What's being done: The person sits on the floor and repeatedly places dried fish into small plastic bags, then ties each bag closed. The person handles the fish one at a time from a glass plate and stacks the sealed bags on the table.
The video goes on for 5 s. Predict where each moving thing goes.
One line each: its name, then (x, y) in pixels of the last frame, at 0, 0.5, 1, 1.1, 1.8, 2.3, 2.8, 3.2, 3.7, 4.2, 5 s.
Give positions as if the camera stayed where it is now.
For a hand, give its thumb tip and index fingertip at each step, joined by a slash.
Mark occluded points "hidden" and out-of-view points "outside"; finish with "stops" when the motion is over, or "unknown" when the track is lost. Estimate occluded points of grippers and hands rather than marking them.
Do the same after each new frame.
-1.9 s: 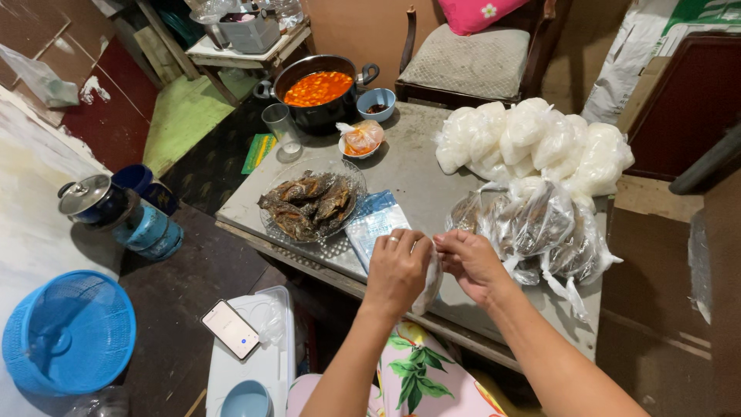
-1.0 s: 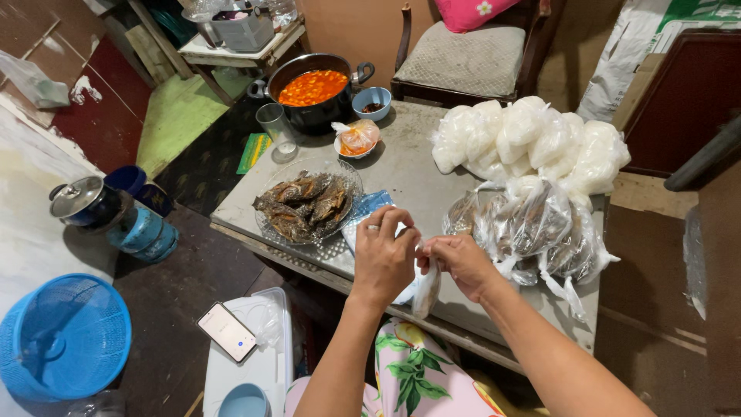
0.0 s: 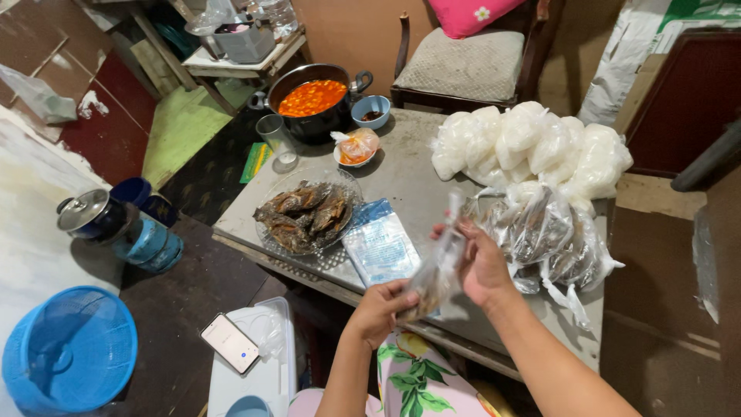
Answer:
knotted clear bag of fish: (433, 278) (445, 217) (451, 250) (456, 238) (469, 220) stops
small clear plastic bag: hidden hidden hidden hidden hidden hidden hidden hidden (387, 262) (384, 274) (304, 337)
left hand: (413, 294)/(419, 283) (432, 241)/(431, 222) (432, 242)/(432, 215) (447, 250)/(444, 237) (461, 224)/(455, 212) (455, 226)/(444, 211) (406, 312)/(402, 296) (404, 290)/(404, 288) (402, 292)/(401, 294) (375, 282)/(376, 281) (272, 288)/(282, 286)
right hand: (467, 230)/(450, 222) (483, 238)/(465, 241) (472, 249)/(463, 237) (474, 244)/(474, 229) (541, 213)/(539, 200) (518, 222)/(516, 210) (425, 302)/(419, 280) (425, 292)/(417, 281) (435, 283)/(424, 265) (400, 292)/(395, 272) (352, 326)/(337, 278)

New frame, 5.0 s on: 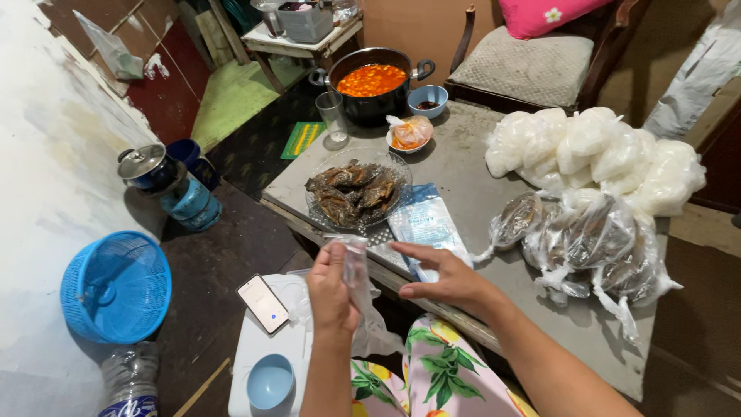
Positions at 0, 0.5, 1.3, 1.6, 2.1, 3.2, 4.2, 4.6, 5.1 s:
small clear plastic bag: (361, 295) (384, 317) (400, 315) (392, 295) (392, 289) (347, 285) (339, 261) (361, 261) (358, 281)
left hand: (337, 245)/(346, 245) (333, 269)/(350, 264) (383, 292)/(387, 285) (375, 278)/(372, 276) (356, 289)/(370, 290) (325, 258)/(347, 252) (312, 226)/(328, 208) (340, 226)/(351, 207) (364, 235)/(357, 221)
right hand: (407, 294)/(395, 248) (393, 284)/(390, 290) (412, 276)/(403, 268) (415, 259)/(434, 249) (398, 282)/(397, 286) (360, 340)/(362, 329) (371, 352)/(374, 345) (374, 328)/(379, 339) (386, 340)/(396, 345)

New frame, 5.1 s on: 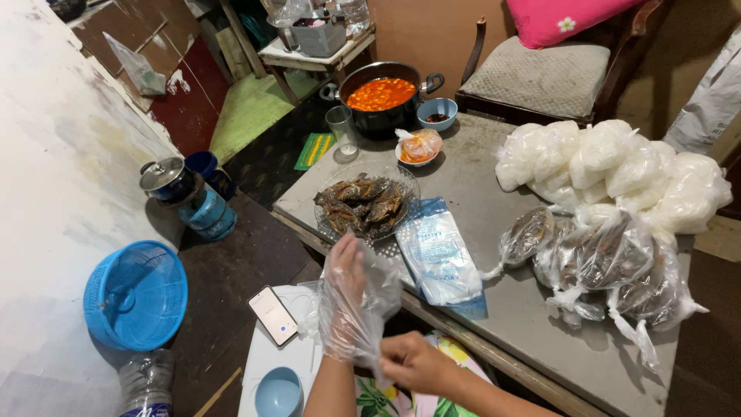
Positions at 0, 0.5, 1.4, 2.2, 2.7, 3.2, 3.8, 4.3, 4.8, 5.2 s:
small clear plastic bag: (357, 301) (378, 303) (362, 264) (357, 226) (360, 225) (366, 221) (385, 272) (371, 285) (399, 281) (438, 257)
brown dried fish: (386, 205) (386, 205) (386, 205) (387, 198) (386, 196) (393, 182) (423, 164) (412, 180) (470, 259) (461, 291)
left hand: (362, 253)/(356, 239) (406, 269)/(403, 247) (355, 221)/(370, 224) (359, 200)/(358, 209) (366, 198)/(364, 206) (376, 182)/(377, 186) (398, 199)/(409, 201) (390, 223)/(405, 215) (428, 267)/(425, 242) (416, 285)/(423, 261)
right hand: (385, 363)/(396, 368) (414, 280)/(410, 281) (420, 273)/(415, 277) (436, 276)/(432, 277) (434, 286)/(430, 286) (433, 285)/(427, 287) (388, 278)/(365, 288) (405, 274)/(382, 274) (451, 243)/(437, 240) (470, 212)/(468, 219)

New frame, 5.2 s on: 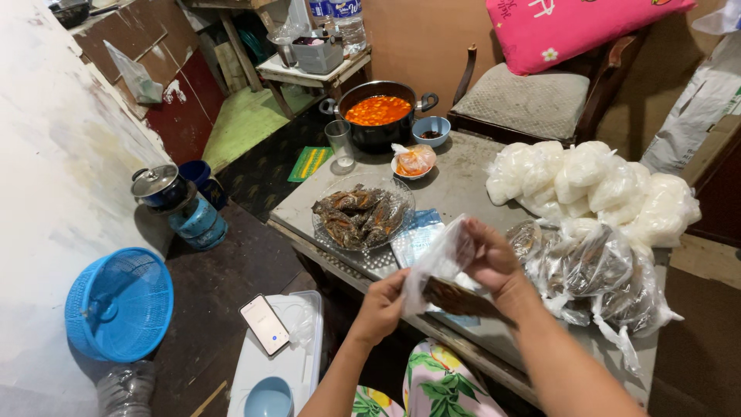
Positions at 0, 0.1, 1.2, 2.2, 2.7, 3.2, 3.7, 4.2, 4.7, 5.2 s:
small clear plastic bag: (438, 264) (433, 259) (434, 241) (383, 287) (368, 276) (369, 308) (388, 314) (411, 318) (398, 313) (403, 303)
brown dried fish: (459, 298) (442, 279) (422, 259) (427, 309) (418, 313) (412, 329) (391, 344) (416, 340) (417, 356) (424, 326)
left hand: (416, 290)/(422, 268) (394, 285)/(397, 262) (411, 287)/(383, 264) (336, 248)/(336, 247) (412, 323)/(409, 282) (389, 272)/(399, 275) (416, 294)/(419, 279) (390, 265)/(379, 258) (416, 324)/(420, 284) (412, 277)/(411, 270)
right hand: (468, 222)/(467, 229) (468, 219)/(461, 221) (425, 277)/(420, 268) (424, 297)/(420, 279) (420, 292)/(416, 273) (408, 312)/(400, 292) (413, 344)/(403, 304) (405, 319)/(399, 320) (417, 314)/(399, 304) (427, 293)/(408, 299)

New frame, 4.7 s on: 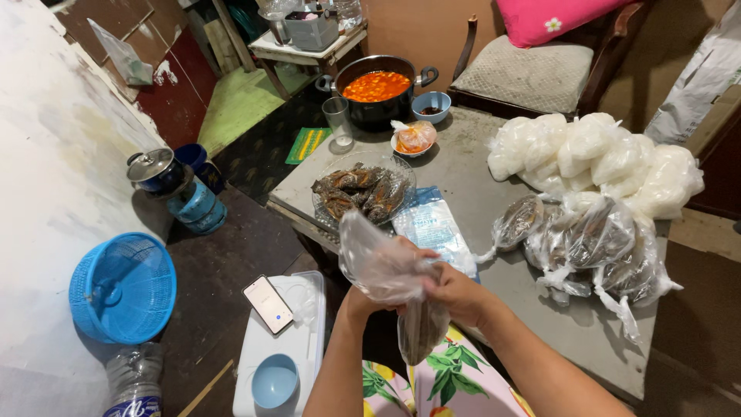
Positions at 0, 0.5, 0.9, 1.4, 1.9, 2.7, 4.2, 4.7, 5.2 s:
small clear plastic bag: (401, 284) (406, 274) (394, 272) (418, 277) (415, 278) (431, 285) (477, 289) (500, 278) (494, 272)
brown dried fish: (420, 324) (426, 296) (402, 294) (430, 303) (429, 302) (438, 300) (482, 297) (501, 285) (495, 279)
left hand: (418, 294)/(422, 254) (414, 248)/(413, 242) (405, 244)/(403, 239) (393, 280)/(402, 243) (383, 261)/(402, 263) (406, 277)/(398, 257) (431, 273)/(428, 280) (457, 240)/(458, 230) (456, 235)/(451, 234)
right hand: (420, 284)/(401, 276) (429, 264)/(410, 271) (413, 273)/(402, 277) (418, 269)/(412, 273) (417, 269)/(409, 273) (421, 267)/(419, 267) (462, 270)/(459, 270) (489, 253)/(484, 252) (485, 240)/(482, 243)

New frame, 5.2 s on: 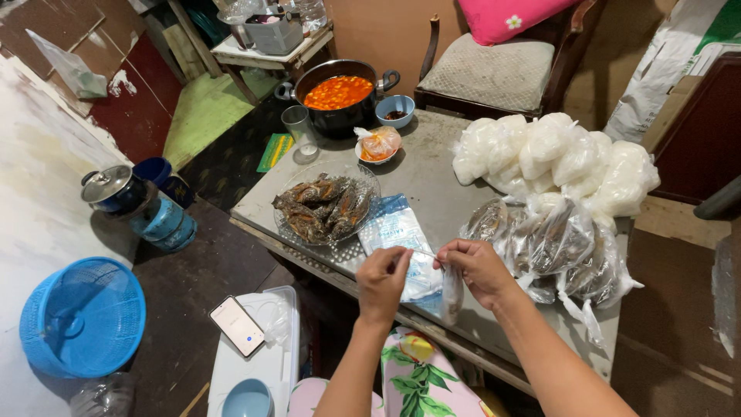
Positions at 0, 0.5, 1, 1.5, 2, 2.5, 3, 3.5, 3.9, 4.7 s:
small clear plastic bag: (450, 288) (443, 290) (434, 289) (434, 280) (436, 290) (439, 284) (433, 282) (436, 287) stops
brown dried fish: (452, 295) (443, 297) (433, 297) (434, 287) (435, 296) (439, 290) (433, 287) (436, 292) stops
left hand: (410, 253)/(404, 252) (427, 270)/(429, 266) (418, 237)/(417, 249) (431, 254)/(428, 247) (444, 262)/(448, 252) (431, 249)/(431, 256) (426, 247)/(422, 247) (426, 249)/(419, 250) (431, 257)/(429, 245) (431, 246)/(429, 245)
right hand: (442, 254)/(440, 257) (437, 255)/(435, 256) (430, 256)/(424, 253) (441, 247)/(438, 246) (448, 248)/(440, 243) (439, 248)/(435, 245) (429, 249)/(427, 250) (433, 251)/(427, 252) (436, 249)/(430, 247) (444, 245)/(440, 247)

